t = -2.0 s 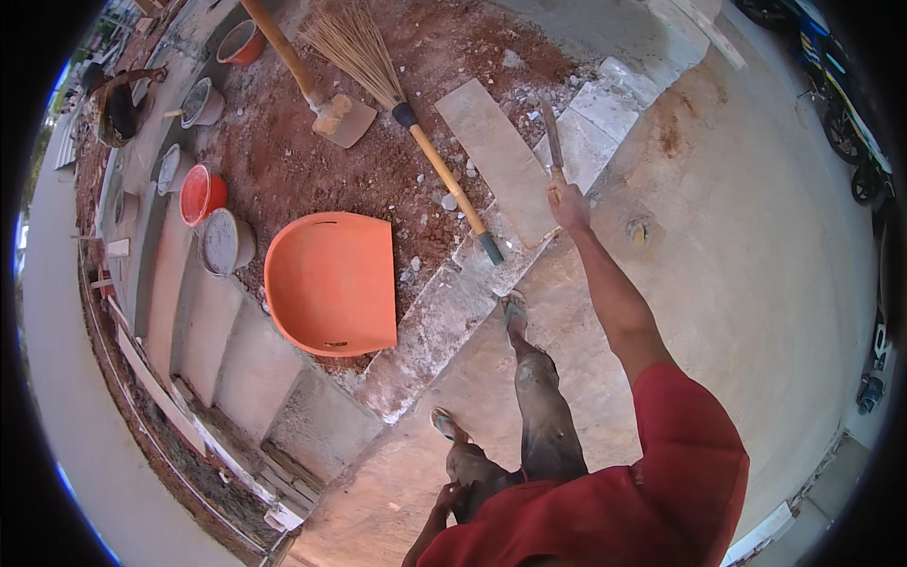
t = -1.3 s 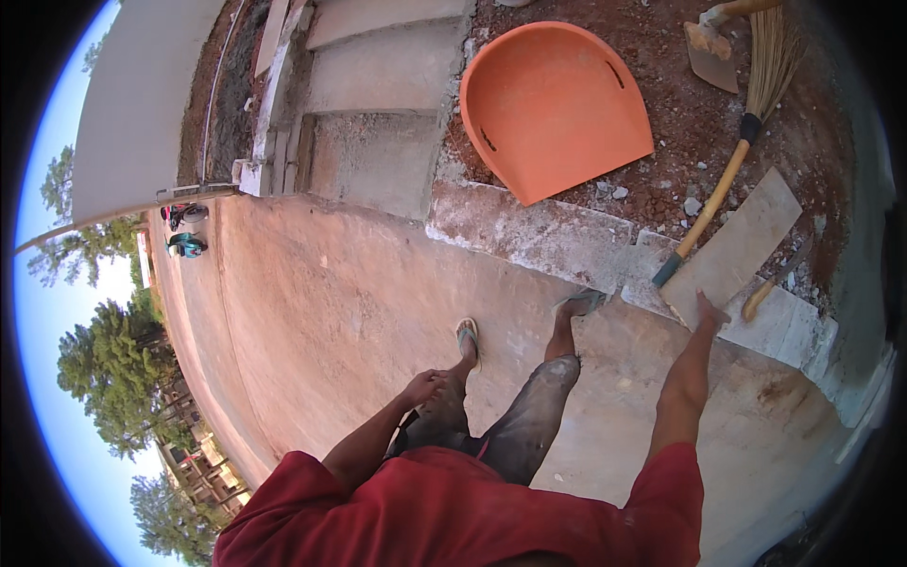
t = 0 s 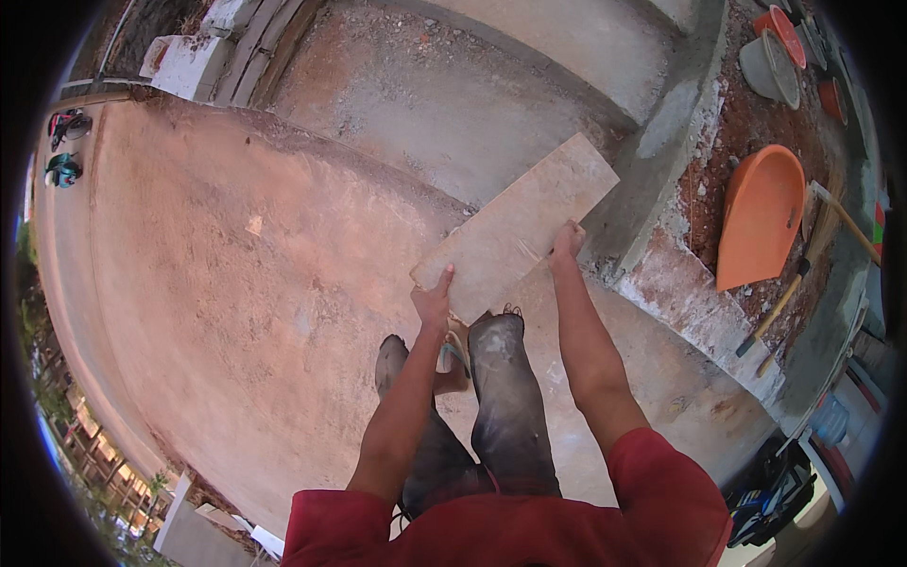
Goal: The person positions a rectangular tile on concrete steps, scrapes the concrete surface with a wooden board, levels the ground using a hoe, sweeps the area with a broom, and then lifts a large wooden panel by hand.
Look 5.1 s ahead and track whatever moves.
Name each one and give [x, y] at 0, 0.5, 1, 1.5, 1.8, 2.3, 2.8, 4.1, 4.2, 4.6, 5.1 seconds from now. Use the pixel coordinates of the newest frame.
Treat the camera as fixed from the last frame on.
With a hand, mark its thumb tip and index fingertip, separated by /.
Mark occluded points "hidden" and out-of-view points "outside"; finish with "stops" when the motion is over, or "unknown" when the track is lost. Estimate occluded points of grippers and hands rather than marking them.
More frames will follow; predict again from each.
rectangular beige tile: [516, 227] [479, 162] [393, 118] [392, 147] [473, 149] [501, 146] [525, 153] [468, 141] [463, 130] [375, 97] [434, 128]
left hand: [448, 268]/[438, 265] [442, 204]/[435, 207] [342, 144]/[341, 153] [341, 183]/[343, 190] [433, 179]/[427, 182] [430, 177]/[437, 184] [458, 188]/[464, 198] [411, 202]/[420, 211] [415, 192]/[422, 201] [328, 168]/[335, 168] [314, 217]/[322, 208]
right hand: [568, 213]/[565, 220] [535, 155]/[541, 168] [429, 94]/[442, 105] [433, 135]/[455, 137] [550, 164]/[566, 169] [531, 138]/[556, 145] [566, 149]/[584, 152] [509, 137]/[530, 135] [509, 127]/[529, 125] [394, 74]/[413, 71] [481, 129]/[503, 140]

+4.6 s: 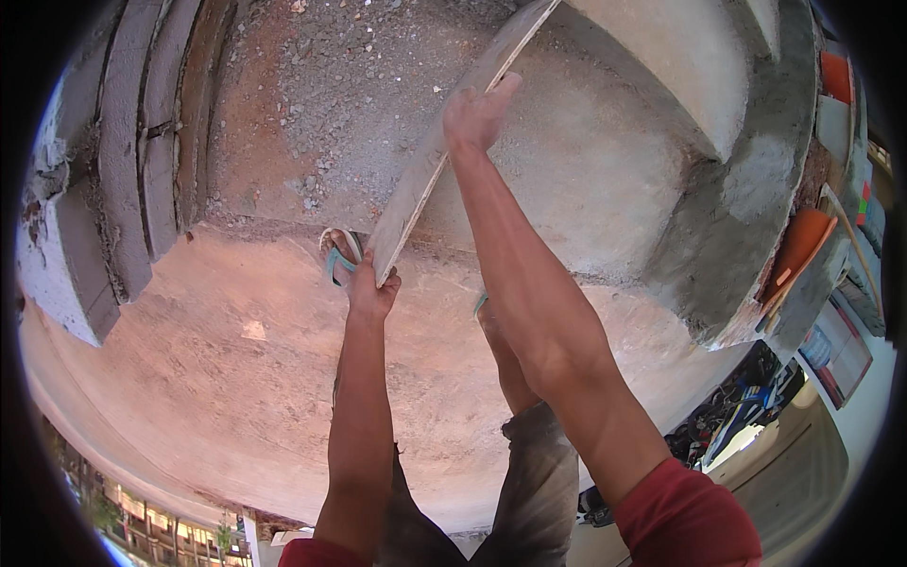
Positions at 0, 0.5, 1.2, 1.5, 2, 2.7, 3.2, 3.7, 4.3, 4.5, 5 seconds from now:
rectangular beige tile: [442, 130] [578, 204] [546, 213] [436, 142] [484, 137] [403, 102] [455, 145] [391, 159] [361, 114] [349, 105] [428, 158]
left hand: [372, 247]/[384, 245] [429, 375]/[421, 346] [369, 435]/[369, 420] [356, 437]/[359, 429] [331, 430]/[333, 430] [325, 427]/[329, 425] [320, 425]/[325, 424] [314, 424]/[319, 423] [304, 422]/[309, 421] stops
right hand: [484, 91]/[513, 83] [606, 178]/[624, 187] [574, 179]/[592, 186] [469, 103]/[503, 118] [525, 114]/[551, 131] [435, 74]/[474, 86] [475, 118]/[503, 137] [424, 174]/[431, 172] [380, 94]/[422, 87] [364, 90]/[406, 84] [457, 135]/[482, 140]

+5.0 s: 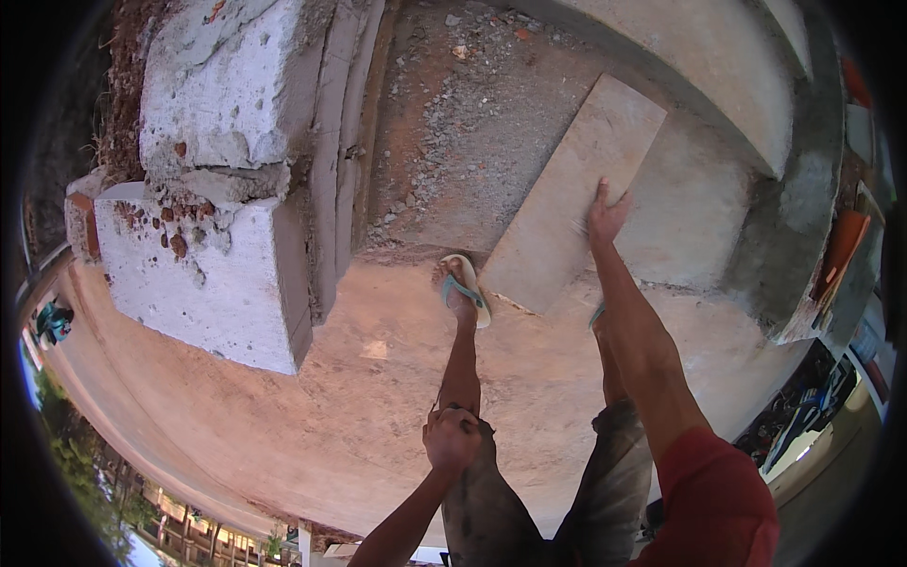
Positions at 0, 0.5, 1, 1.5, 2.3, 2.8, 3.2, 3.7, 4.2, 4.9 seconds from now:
rectangular beige tile: [575, 193] [558, 187] [492, 165] [416, 192] [422, 196] [412, 228] [406, 230] [406, 232] [404, 200] [452, 233]
right hand: [601, 175]/[616, 178] [585, 162]/[600, 164] [498, 124]/[526, 108] [417, 144]/[442, 136] [431, 168]/[455, 162] [413, 223]/[433, 219] [406, 224]/[423, 221] [401, 227]/[418, 221] [398, 188]/[418, 182] [468, 209]/[481, 186]

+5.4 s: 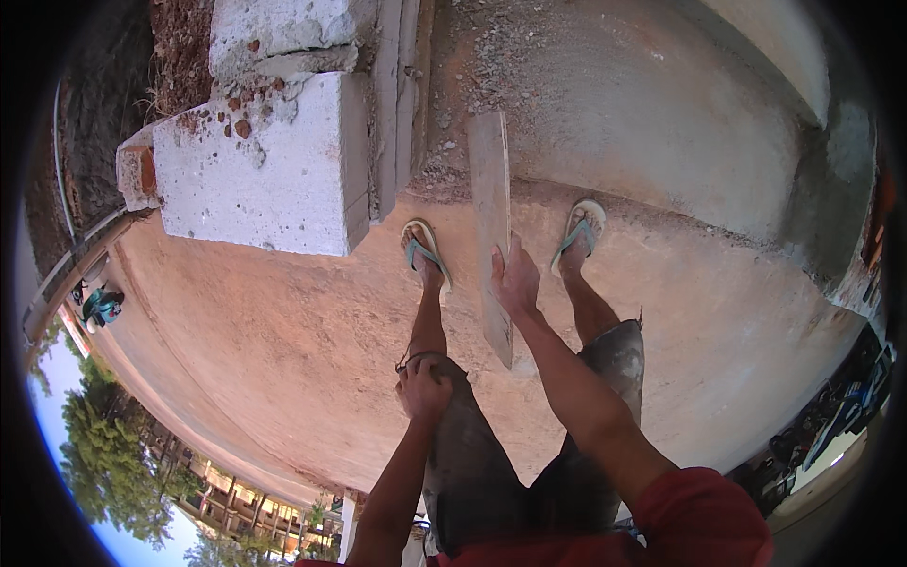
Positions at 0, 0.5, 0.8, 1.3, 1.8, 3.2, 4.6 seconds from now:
rectangular beige tile: [493, 238] [496, 194] [452, 205] [447, 148] [505, 16] [709, 319] hidden
left hand: [442, 375]/[434, 363] [408, 364]/[406, 363] [411, 361]/[409, 357] [408, 358]/[406, 354] [407, 344]/[406, 342] [566, 337]/[552, 335] unknown
right hand: [493, 249]/[506, 229] [496, 197]/[512, 197] [455, 208]/[474, 201] [451, 145]/[472, 137] [509, 39]/[526, 33] [710, 359]/[718, 340] unknown

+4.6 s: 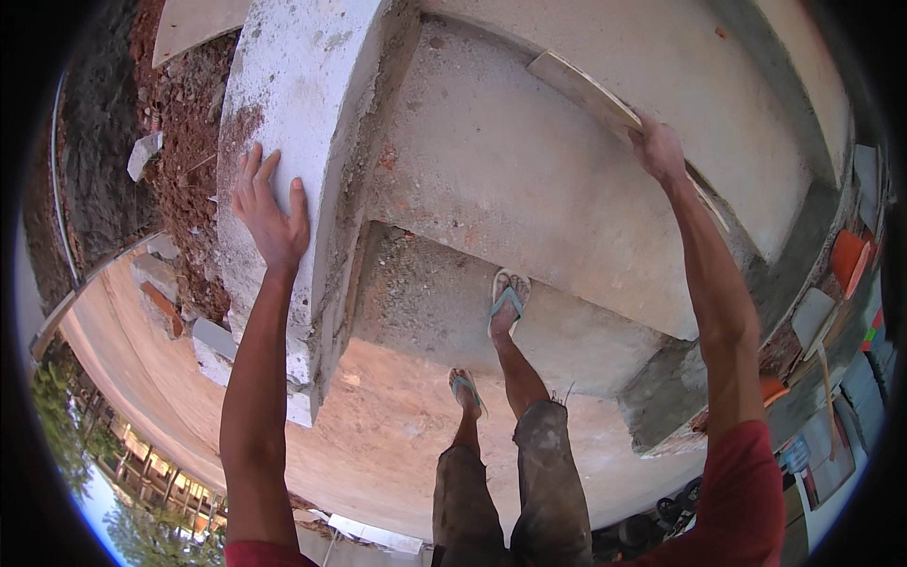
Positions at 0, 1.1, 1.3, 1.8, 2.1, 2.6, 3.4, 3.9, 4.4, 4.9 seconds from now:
rectangular beige tile: [633, 135] [524, 127] [531, 90] [533, 110] [508, 180] [486, 213] [494, 280] [493, 277] [561, 112] [593, 129]
right hand: [630, 129]/[629, 108] [524, 127]/[496, 99] [532, 97]/[511, 68] [534, 125]/[507, 97] [505, 181]/[479, 156] [468, 233]/[448, 205] [486, 290]/[466, 264] [494, 286]/[476, 256] [558, 122]/[537, 86] [586, 143]/[564, 108]

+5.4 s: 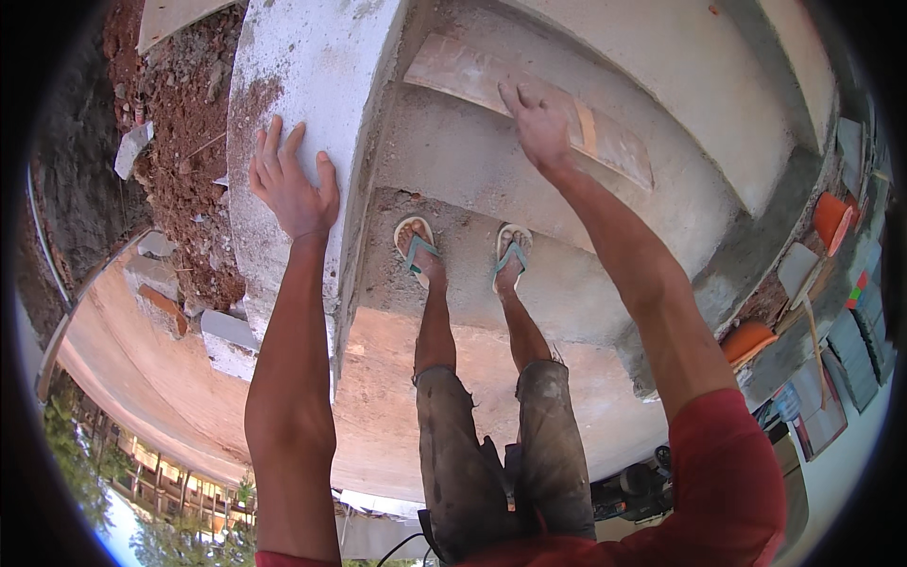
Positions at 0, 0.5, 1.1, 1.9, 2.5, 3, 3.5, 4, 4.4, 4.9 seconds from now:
rectangular beige tile: [536, 111] [497, 243] [733, 222] [689, 54] outside outside outside [594, 22] [610, 3] [600, 58]
left hand: [320, 153]/[301, 124] [316, 157]/[297, 129] [320, 152]/[291, 126] outside outside outside outside stops
right hand: [526, 119]/[508, 87] [476, 260]/[459, 231] [741, 236]/[764, 232] [685, 65]/[684, 26] outside outside outside [573, 25]/outside [587, 3]/outside [583, 66]/[559, 24]

